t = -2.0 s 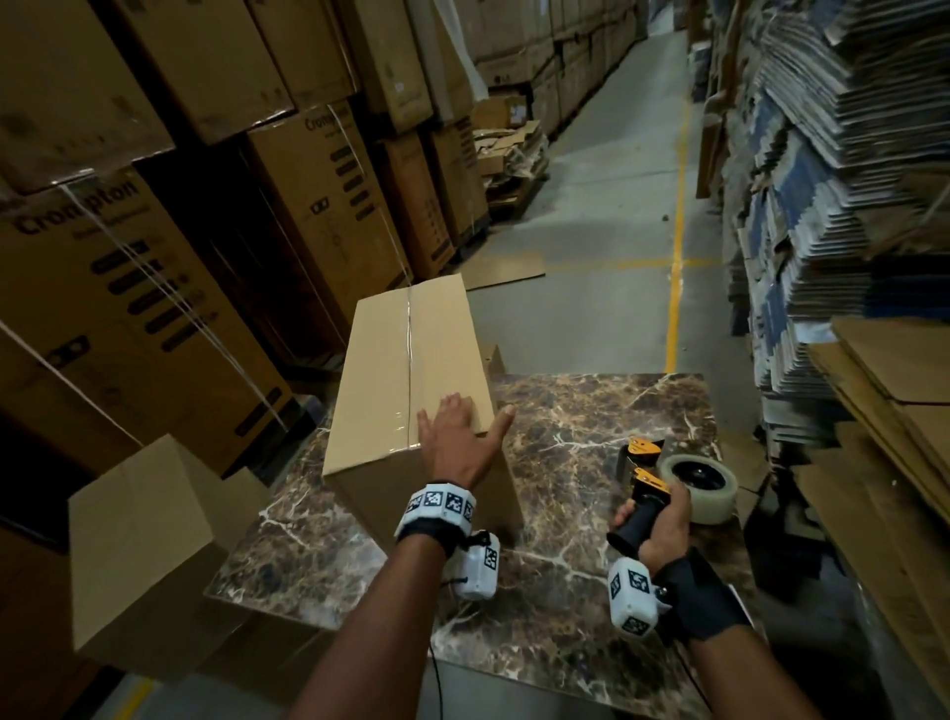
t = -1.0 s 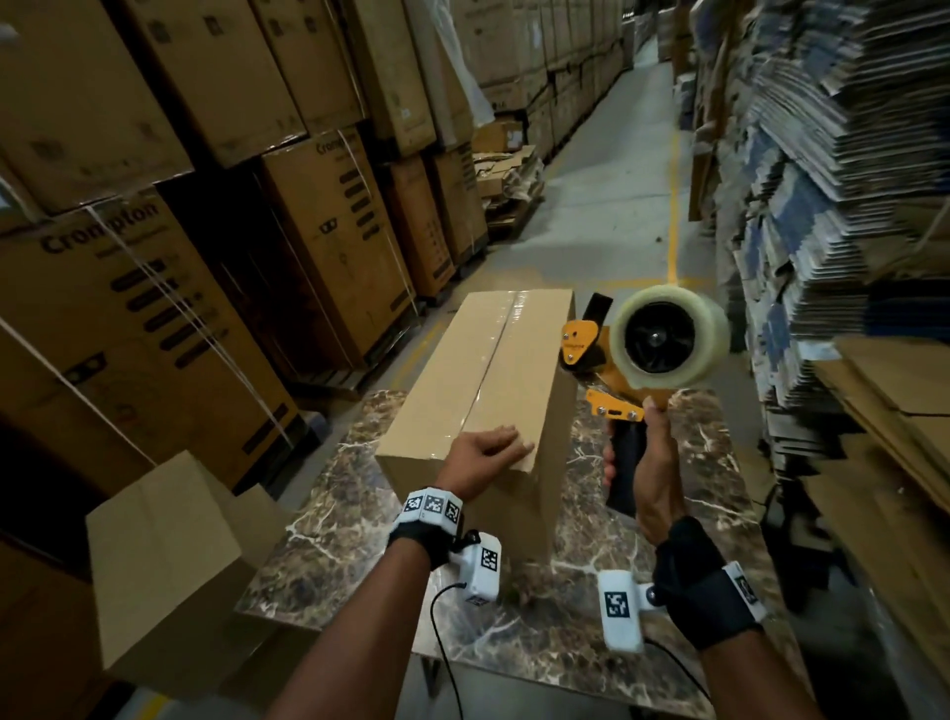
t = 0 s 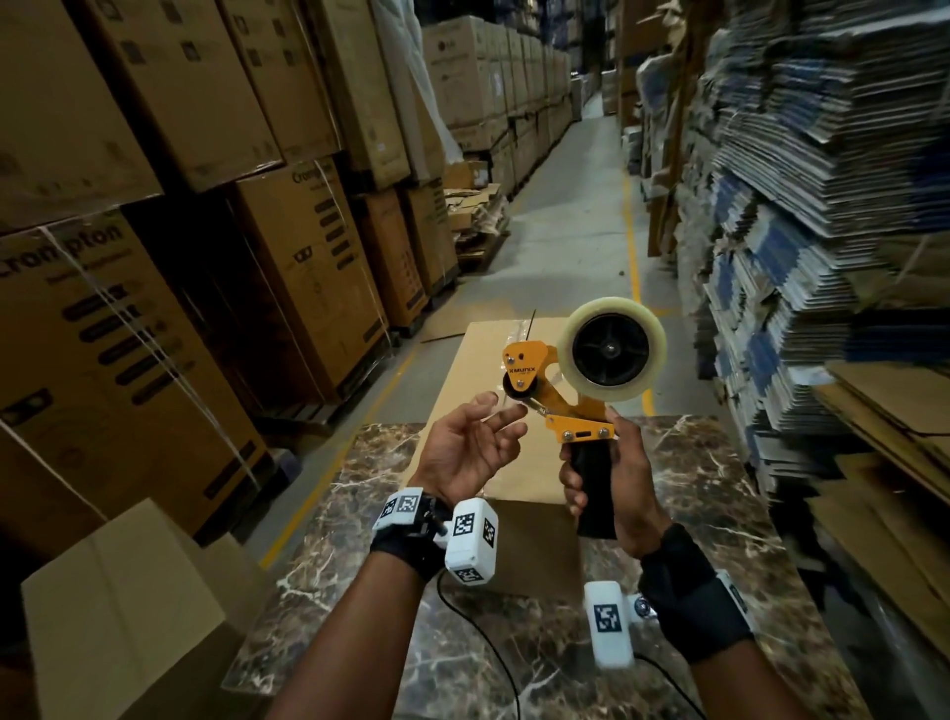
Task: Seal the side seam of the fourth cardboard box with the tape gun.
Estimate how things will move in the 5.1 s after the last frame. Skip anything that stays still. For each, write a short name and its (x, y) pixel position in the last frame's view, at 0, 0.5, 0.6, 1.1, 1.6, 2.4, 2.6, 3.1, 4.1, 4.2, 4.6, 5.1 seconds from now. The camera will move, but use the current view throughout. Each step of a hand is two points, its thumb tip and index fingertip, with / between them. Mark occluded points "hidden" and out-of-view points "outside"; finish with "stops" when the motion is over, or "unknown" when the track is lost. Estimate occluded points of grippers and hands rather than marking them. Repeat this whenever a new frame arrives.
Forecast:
taped cardboard box: (517, 460) (517, 460) (517, 460) (517, 460) (517, 460) (517, 460) (517, 460) (508, 454) (533, 445) (538, 445) (546, 439) (542, 418)
orange tape gun: (585, 389) (564, 397) (553, 405) (504, 427) (476, 450) (480, 461) (480, 465) (484, 460) (627, 479) (645, 485) (697, 495) (681, 451)
left hand: (495, 408)/(498, 403) (490, 425)/(485, 421) (474, 430)/(469, 422) (413, 445)/(396, 428) (385, 470)/(375, 456) (405, 484)/(400, 486) (390, 469)/(396, 491) (411, 475)/(415, 504) (493, 486)/(441, 505) (497, 492)/(441, 504) (503, 490)/(442, 488) (527, 473)/(467, 508)
right hand: (608, 409)/(563, 459) (593, 418)/(558, 462) (584, 421)/(554, 468) (543, 441)/(544, 473) (527, 447)/(552, 488) (531, 460)/(558, 495) (529, 465)/(555, 495) (530, 466)/(561, 496) (674, 491)/(690, 525) (691, 501)/(703, 536) (736, 513)/(760, 560) (685, 444)/(694, 515)

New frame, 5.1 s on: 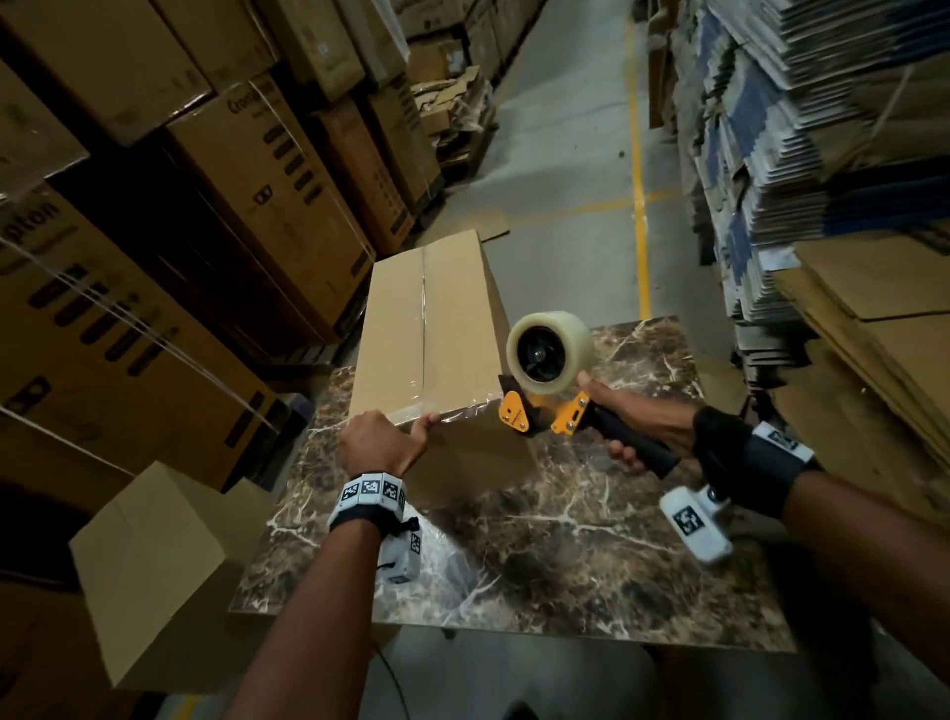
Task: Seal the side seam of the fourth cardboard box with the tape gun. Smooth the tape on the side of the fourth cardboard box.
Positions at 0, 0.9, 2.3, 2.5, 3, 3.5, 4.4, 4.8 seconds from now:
taped cardboard box: (433, 364) (442, 357) (425, 358) (419, 361) (422, 366) (416, 367) stops
orange tape gun: (557, 386) (643, 399) (637, 411) stops
left hand: (439, 415)/(389, 453) (443, 416)/(376, 428) (435, 415)/(374, 432) (436, 415)/(378, 440) (426, 424)/(383, 432) (415, 427)/(382, 427) (447, 428)/(456, 411) (408, 427)/(408, 421)
right hand: (579, 372)/(594, 440) (651, 406)/(624, 432) (515, 431)/(512, 378) (509, 413)/(525, 380) (503, 420)/(507, 366) (445, 412)/(460, 408) (496, 403)/(501, 398) (494, 400)/(501, 396)

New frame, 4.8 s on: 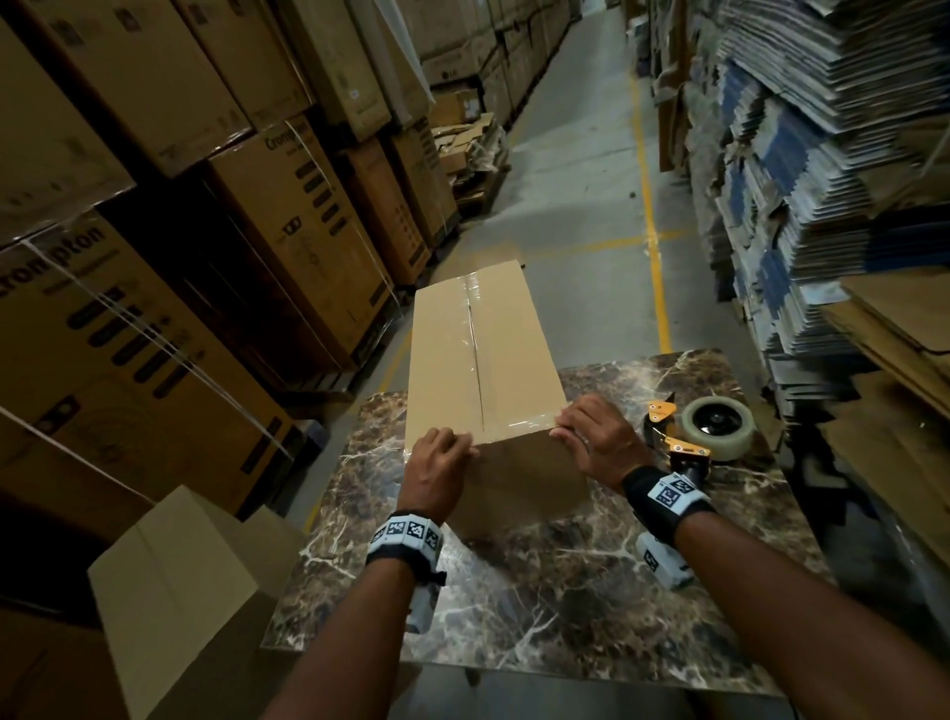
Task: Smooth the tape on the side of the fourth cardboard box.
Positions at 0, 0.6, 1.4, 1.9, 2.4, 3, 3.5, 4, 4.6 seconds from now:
taped cardboard box: (485, 393) (489, 394) (490, 393) (485, 394) (481, 392) (483, 392) (481, 396) (451, 402) (397, 396)
left hand: (470, 452)/(468, 446) (415, 471)/(410, 454) (424, 453)/(418, 464) (418, 457)/(414, 465) (416, 455)/(413, 460) (417, 451)/(407, 463) (411, 446)/(409, 461) (374, 443)/(368, 450) (363, 459)/(355, 439)
right hand: (557, 427)/(564, 422) (559, 427)/(566, 422) (560, 426)/(565, 425) (550, 430)/(556, 421) (440, 483)/(420, 461) (487, 453)/(478, 444) (555, 437)/(547, 420) (506, 458)/(512, 460) (426, 490)/(390, 459)

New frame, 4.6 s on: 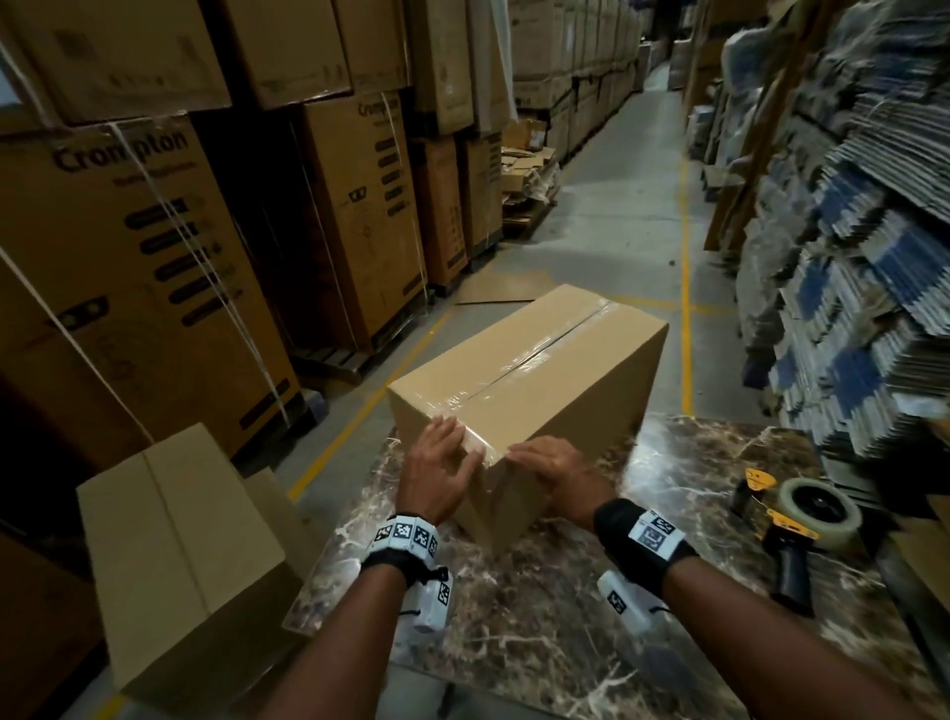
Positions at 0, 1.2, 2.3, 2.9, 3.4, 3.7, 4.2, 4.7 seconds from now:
taped cardboard box: (527, 393) (521, 404) (497, 415) (494, 412) (497, 413) (533, 413) (561, 422) (576, 429)
left hand: (480, 450)/(464, 426) (446, 437)/(419, 422) (492, 415)/(438, 405) (549, 432)/(520, 407) (576, 482)/(549, 428) (535, 485)/(531, 430) (496, 467)/(500, 443) (549, 462)/(546, 458)
right hand: (532, 500)/(506, 457) (543, 445)/(551, 391) (599, 486)/(629, 434) (605, 461)/(599, 454) (620, 395)/(637, 401) (632, 422)/(660, 445) (633, 483)/(647, 505) (655, 504)/(657, 502)

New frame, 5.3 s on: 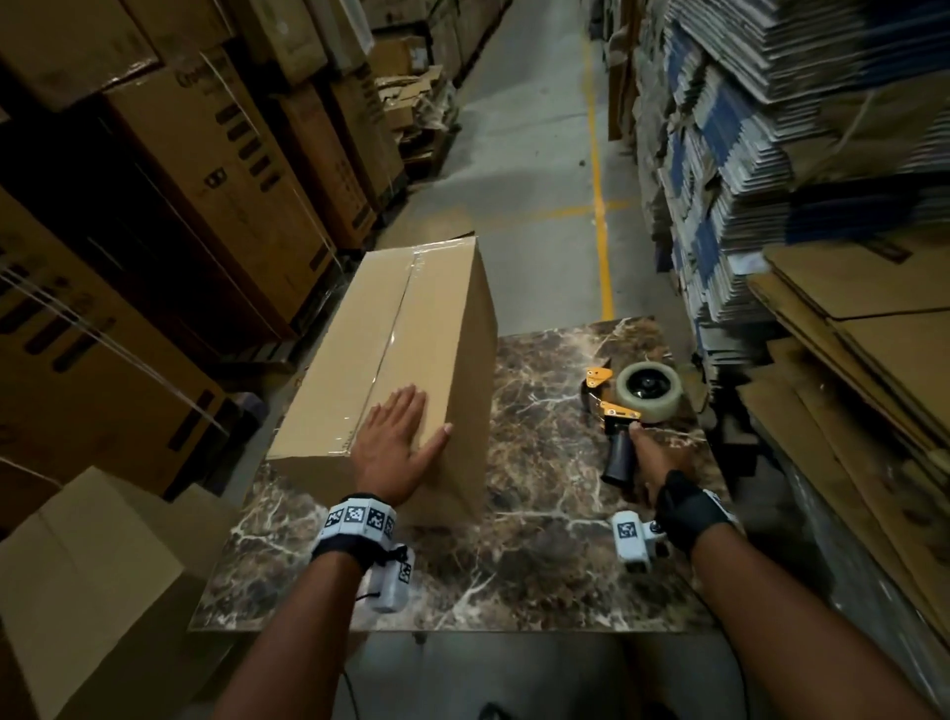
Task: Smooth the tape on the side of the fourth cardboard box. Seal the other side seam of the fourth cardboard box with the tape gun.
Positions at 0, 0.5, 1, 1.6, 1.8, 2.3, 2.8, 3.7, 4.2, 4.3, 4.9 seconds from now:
taped cardboard box: (404, 374) (403, 372) (401, 378) (389, 406) stops
orange tape gun: (619, 405) (637, 406) (631, 415) (449, 332) (407, 339) (398, 340) (379, 353) (316, 417) (299, 413) stops
left hand: (447, 426)/(424, 389) (445, 425)/(422, 388) (444, 424)/(422, 387) (341, 381)/(355, 382) (307, 350)/(326, 375) (316, 368)/(325, 365) (308, 383)/(321, 395) (255, 430)/(231, 419) (260, 440)/(240, 426) (260, 440)/(243, 428) (274, 450)/(267, 444)

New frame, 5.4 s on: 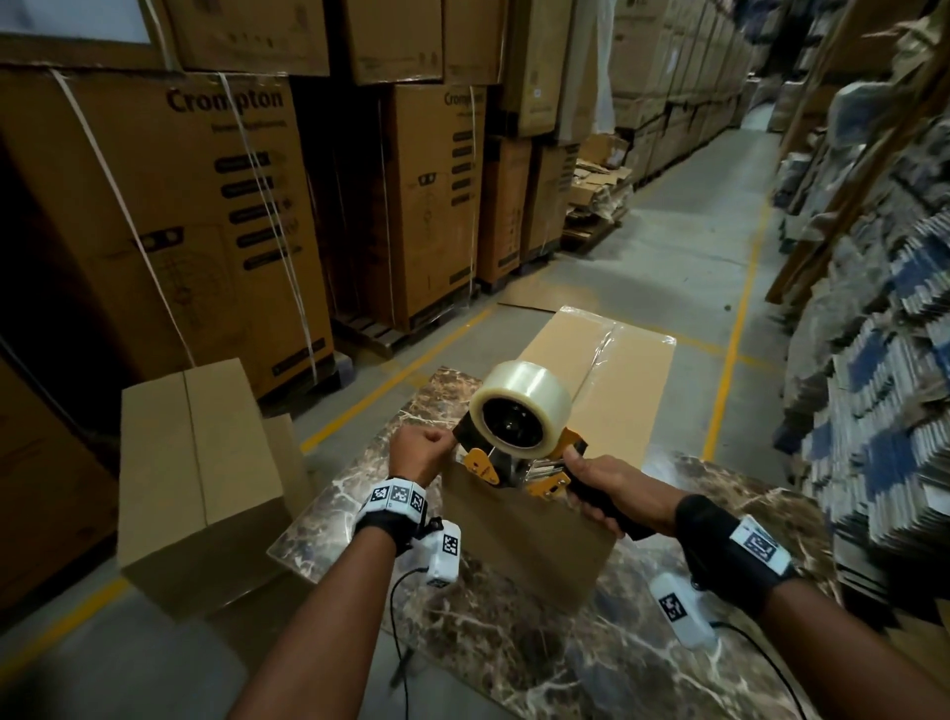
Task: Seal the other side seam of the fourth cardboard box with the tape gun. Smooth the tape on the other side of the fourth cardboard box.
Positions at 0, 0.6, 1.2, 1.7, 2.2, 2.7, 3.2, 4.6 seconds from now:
taped cardboard box: (557, 453) (555, 438) (574, 434) (589, 439) (589, 430) (595, 429) (601, 428) (588, 427)
orange tape gun: (522, 435) (633, 481) (686, 513) (781, 571) (772, 545) (777, 558) (792, 571) (818, 583)
left hand: (454, 438)/(441, 456) (465, 425)/(449, 456) (548, 476)/(496, 468) (575, 500)/(509, 449) (582, 493)/(520, 460) (589, 496)/(523, 475) (603, 502)/(521, 479) (600, 500)/(525, 490)
right hand: (565, 445)/(576, 506) (681, 494)/(691, 552) (727, 537)/(733, 589) (821, 597)/(801, 647) (780, 550)/(758, 626) (779, 564)/(760, 624) (784, 587)/(733, 582) (645, 534)/(654, 498)

